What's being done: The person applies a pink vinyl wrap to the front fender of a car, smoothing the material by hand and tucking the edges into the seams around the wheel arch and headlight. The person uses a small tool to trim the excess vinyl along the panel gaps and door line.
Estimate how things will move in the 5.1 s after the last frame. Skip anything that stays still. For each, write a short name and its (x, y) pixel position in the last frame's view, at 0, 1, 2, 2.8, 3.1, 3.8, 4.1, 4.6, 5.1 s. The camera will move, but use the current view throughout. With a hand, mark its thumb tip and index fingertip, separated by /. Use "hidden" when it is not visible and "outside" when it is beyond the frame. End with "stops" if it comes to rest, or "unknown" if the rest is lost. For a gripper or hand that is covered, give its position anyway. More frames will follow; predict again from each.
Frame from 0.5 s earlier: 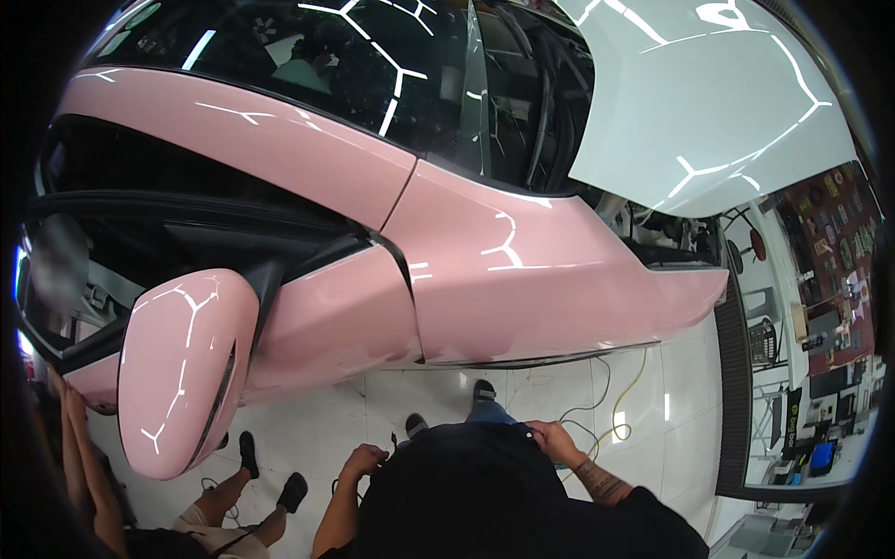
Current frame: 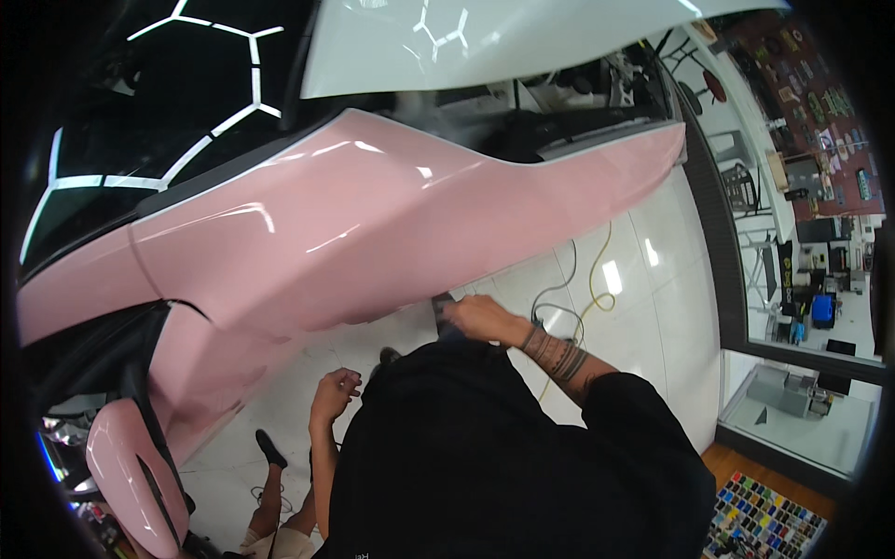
metal tweezers: hidden (279, 317) (152, 155) (154, 154) (153, 153) (140, 158) (141, 171) (156, 183) (159, 210)
left hand: (354, 380)/(358, 381) (246, 338)/(241, 323) (212, 351)/(201, 343) (211, 352)/(200, 342) (213, 350)/(201, 340) (210, 351)/(199, 343) (199, 343)/(188, 334) (159, 279)/(137, 263) (165, 247)/(156, 246)
right hand: (465, 322)/(462, 320) (269, 344)/(250, 321) (149, 184)/(162, 176) (153, 178)/(166, 173) (152, 180)/(167, 176) (134, 183)/(152, 175) (142, 200)/(152, 192) (147, 208)/(156, 206) (149, 240)/(142, 224)

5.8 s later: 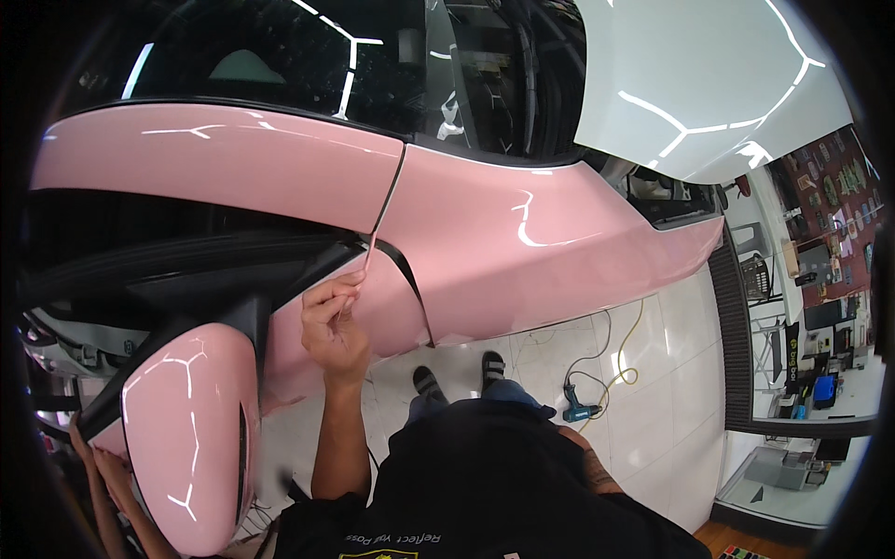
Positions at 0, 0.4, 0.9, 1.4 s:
thin pink vinyl strip: (369, 256) (363, 344) (469, 413) (464, 419)
left hand: (351, 293)/(347, 297) (334, 328)/(323, 317) (467, 409)/(469, 400) (466, 418)/(468, 409)
right hand: (545, 445)/(540, 430) (579, 418)/(574, 415) (591, 414)/(585, 407) (574, 403)/(564, 406)

